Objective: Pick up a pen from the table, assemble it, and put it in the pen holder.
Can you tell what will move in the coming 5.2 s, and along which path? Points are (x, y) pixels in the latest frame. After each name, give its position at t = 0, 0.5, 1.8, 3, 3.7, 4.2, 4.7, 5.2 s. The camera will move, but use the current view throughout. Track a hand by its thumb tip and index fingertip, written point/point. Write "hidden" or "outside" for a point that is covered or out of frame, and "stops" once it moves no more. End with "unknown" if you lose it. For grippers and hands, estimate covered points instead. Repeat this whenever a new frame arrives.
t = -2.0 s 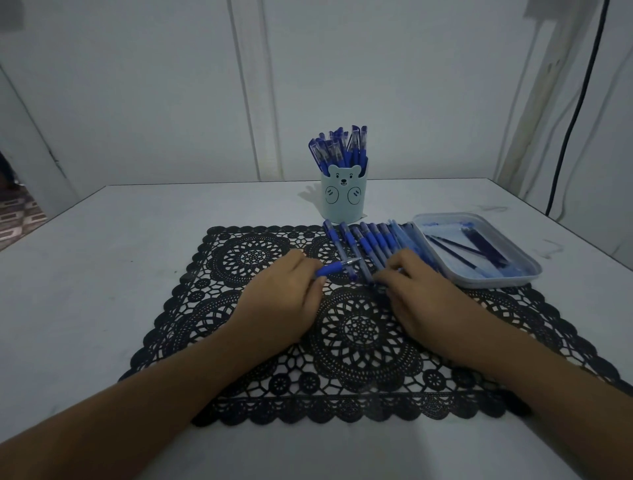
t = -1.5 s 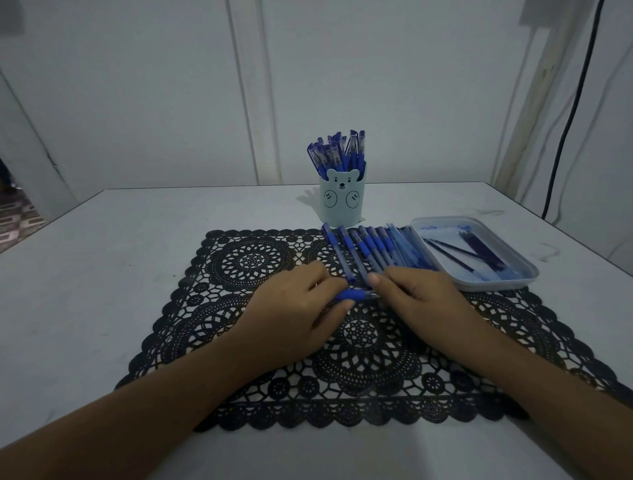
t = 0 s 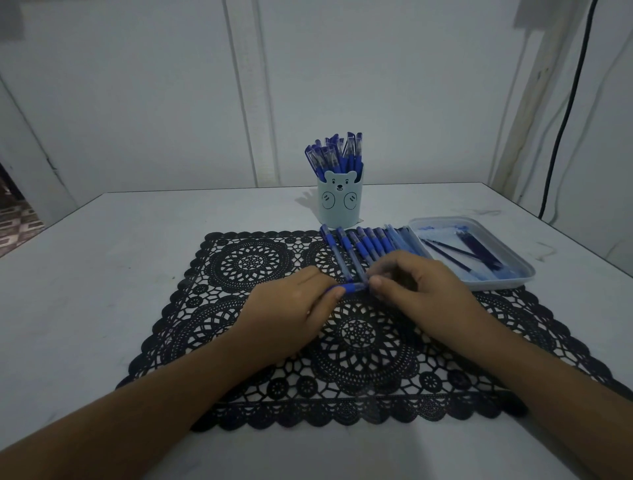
blue gel pen: (346, 288) (329, 280) (330, 281) (334, 283) (334, 282) (313, 256) (311, 252) (334, 278)
dark blue ink refill: (446, 255) (446, 255) hidden (425, 240) (424, 238) (361, 208) hidden hidden
silver pen tip cone: (372, 284) (358, 311) hidden hidden hidden hidden (364, 311) (371, 261)
left hand: (343, 286)/(338, 291) (332, 276)/(329, 283) (331, 274)/(329, 283) (335, 283)/(336, 287) (334, 280)/(336, 284) (312, 248)/(318, 269) (307, 252)/(314, 271) (338, 281)/(338, 284)
right hand: (366, 278)/(365, 278) (357, 317)/(344, 305) (426, 238)/(436, 244) (383, 256)/(379, 255) (386, 250)/(384, 254) (409, 246)/(386, 242) (361, 310)/(348, 300) (375, 262)/(365, 252)

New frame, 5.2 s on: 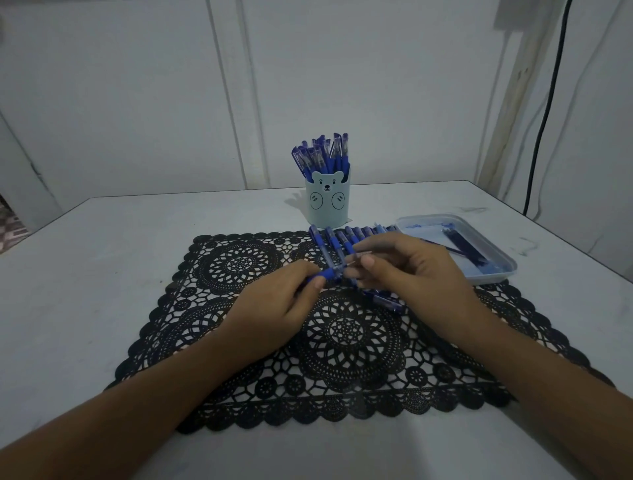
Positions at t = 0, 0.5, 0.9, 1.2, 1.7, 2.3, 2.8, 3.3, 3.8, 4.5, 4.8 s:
blue gel pen: (320, 277) (322, 281) (325, 286) (329, 287) (332, 279) (336, 286) (334, 282) (327, 274) (328, 275) (334, 280) (294, 187)
clear blue pen cap: (389, 304) hidden hidden hidden hidden hidden hidden (373, 305) (384, 255) (361, 273) (306, 169)
silver pen tip cone: (356, 259) (354, 270) (354, 281) (359, 284) (365, 272) (365, 283) (360, 278) (356, 265) (358, 267) hidden hidden
left hand: (324, 280)/(325, 283) (324, 283)/(328, 286) (333, 292)/(332, 284) (332, 294)/(335, 281) (336, 283)/(336, 272) (338, 287)/(341, 276) (334, 282)/(338, 272) (328, 277)/(331, 268) (330, 279)/(333, 270) (331, 283)/(333, 277) (299, 191)/(294, 180)
right hand: (360, 260)/(350, 250) (352, 275)/(342, 266) (352, 266)/(351, 276) (357, 267)/(357, 287) (352, 274)/(351, 268) (358, 262)/(370, 288) (362, 259)/(373, 293) (367, 308)/(372, 303) (375, 254)/(368, 256) (353, 270)/(342, 263) (362, 274)/(362, 248)

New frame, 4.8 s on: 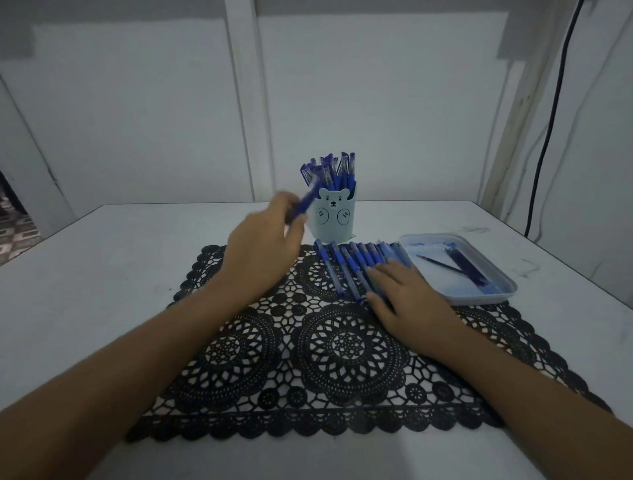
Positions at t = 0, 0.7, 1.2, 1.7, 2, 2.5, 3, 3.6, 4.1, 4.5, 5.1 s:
blue gel pen: (303, 204) (333, 155) hidden hidden hidden hidden hidden hidden hidden hidden hidden
blue gel pen: (329, 269) (329, 269) (329, 269) (327, 277) (319, 254) (337, 309) (331, 300) (338, 301) (337, 302) (338, 306) (333, 299)
clear blue pen cap: (315, 188) (333, 141) hidden hidden hidden hidden hidden hidden hidden hidden hidden
clear blue pen cap: (320, 249) (320, 249) (320, 249) (328, 244) (333, 240) hidden hidden hidden (398, 327) stops
silver pen tip cone: hidden hidden hidden hidden hidden hidden hidden (366, 296) (369, 294) (369, 298) (378, 281)
left hand: (307, 208)/(303, 198) (334, 156)/(337, 122) (321, 179)/(310, 165) (339, 266)/(325, 267) (312, 255)/(306, 251) (327, 305)/(330, 305) (321, 296)/(324, 294) (325, 298)/(330, 293) (323, 298)/(329, 297) (326, 300)/(330, 299) (322, 295)/(328, 295)
right hand: (365, 290)/(366, 264) (362, 292)/(356, 267) (361, 292)/(355, 267) (362, 293)/(357, 270) (365, 289)/(367, 260) (350, 315)/(355, 314) (357, 289)/(359, 281) (364, 284)/(371, 312) (355, 298)/(357, 294) (368, 281)/(371, 305) (374, 277)/(374, 280)

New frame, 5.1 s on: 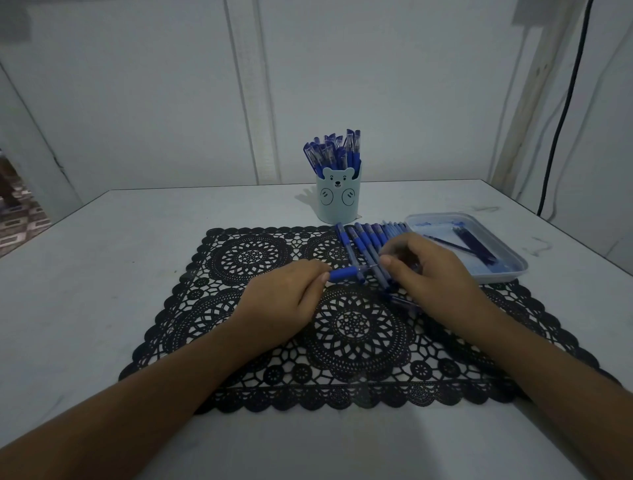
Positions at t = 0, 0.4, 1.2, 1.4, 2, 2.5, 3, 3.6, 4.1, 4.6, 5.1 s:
blue gel pen: (336, 275) (327, 263) (333, 269) (330, 266) stops
dark blue ink refill: (451, 243) (451, 243) (451, 243) (451, 243) (454, 244) (456, 245) (447, 210) (429, 234) (395, 238) stops
empty clear pen refill: hidden hidden (380, 254) (412, 229) (411, 248) hidden hidden hidden hidden hidden hidden
silver pen tip cone: (384, 259) (371, 286) (384, 298) (384, 298) (384, 298) (384, 298) (384, 298) (384, 298) (381, 296) (379, 294) (405, 242)
left hand: (326, 274)/(332, 275) (315, 264)/(320, 269) (324, 271)/(330, 273) (320, 264)/(325, 272) stops
right hand: (379, 255)/(379, 258) (362, 288)/(362, 286) (397, 245)/(394, 254) (468, 213)/(467, 213) (406, 260)/(418, 255) (472, 253)/(465, 252) (415, 225)/(415, 225) (396, 239)/(399, 241) (368, 272)/(360, 254) (369, 292)/(362, 288) (403, 233)/(424, 186)

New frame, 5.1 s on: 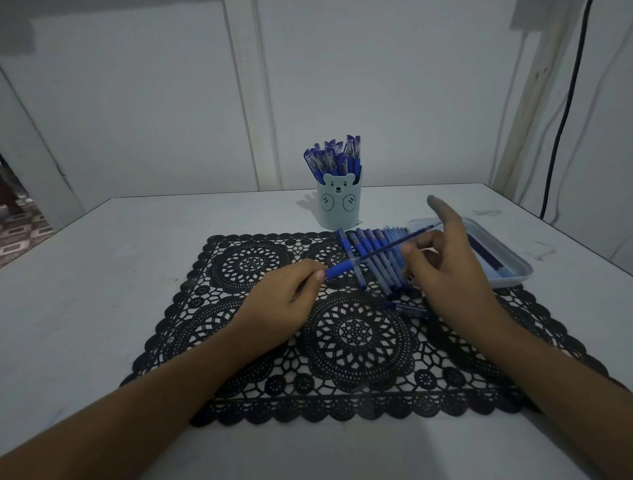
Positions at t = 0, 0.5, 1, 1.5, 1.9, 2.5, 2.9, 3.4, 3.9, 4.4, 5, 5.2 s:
blue gel pen: (333, 271) (336, 277) (337, 280) (339, 281) (338, 281) (346, 290) (343, 286) (345, 290) (333, 272) (337, 281) (337, 280) (344, 287)
clear blue pen cap: (408, 310) (408, 310) (408, 310) (408, 310) (408, 310) (408, 310) (408, 310) (400, 310) (394, 309) (389, 264) (382, 270) (371, 283)
silver pen tip cone: (407, 248) (391, 257) (381, 261) (382, 264) (378, 269) (379, 287) (374, 281) (375, 286) (365, 262) (366, 274) (368, 274) hidden
left hand: (322, 272)/(330, 278) (326, 277)/(332, 285) (328, 278)/(335, 286) (330, 280)/(336, 288) (329, 280)/(335, 287) (336, 289)/(346, 288) (333, 285)/(342, 287) (335, 285)/(345, 287) (321, 272)/(329, 277) (335, 282)/(346, 270) (336, 283)/(344, 271) (338, 289)/(348, 279)
right hand: (405, 239)/(425, 191) (390, 252)/(381, 254) (381, 259)/(368, 253) (386, 256)/(373, 254) (380, 261)/(376, 254) (375, 263)/(373, 285) (371, 271)/(378, 282) (368, 285)/(376, 295) (373, 309)/(393, 303) (379, 261)/(367, 258) (371, 274)/(359, 265) (360, 288)/(343, 275)

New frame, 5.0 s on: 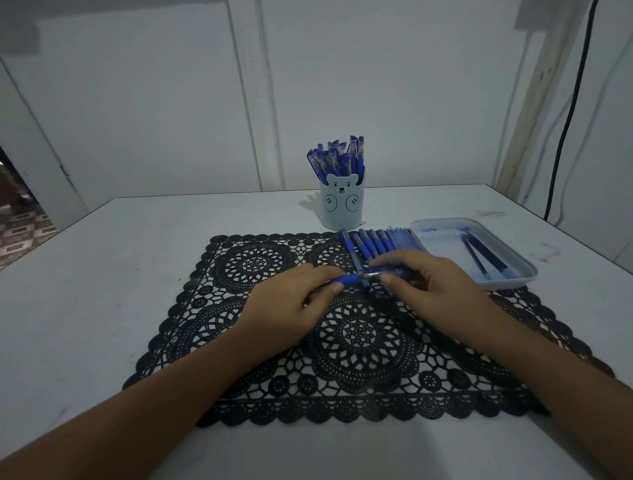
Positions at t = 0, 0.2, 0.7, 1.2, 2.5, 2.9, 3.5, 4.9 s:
blue gel pen: (341, 281) (348, 288) (340, 289) (303, 170) hidden hidden hidden hidden
blue gel pen: (355, 258) (355, 258) (355, 258) (355, 258) (360, 265) (326, 242) (341, 293) (343, 291)
clear blue pen cap: (388, 271) (377, 284) (367, 281) (320, 154) hidden hidden hidden hidden
clear blue pen cap: (346, 239) (346, 239) (346, 239) (346, 239) hidden (338, 227) hidden (389, 312)
left hand: (340, 284)/(348, 272) (343, 290)/(352, 280) (349, 294)/(348, 284) (316, 166)/(314, 159) (366, 254)/(353, 254) (316, 255)/(310, 245) (323, 290)/(331, 291) (328, 289)/(339, 285)
right hand: (375, 275)/(363, 265) (365, 289)/(348, 275) (352, 289)/(338, 270) (366, 292)/(356, 259) (389, 272)/(379, 275) (384, 272)/(375, 262) (362, 306)/(357, 297) (371, 277)/(381, 295)

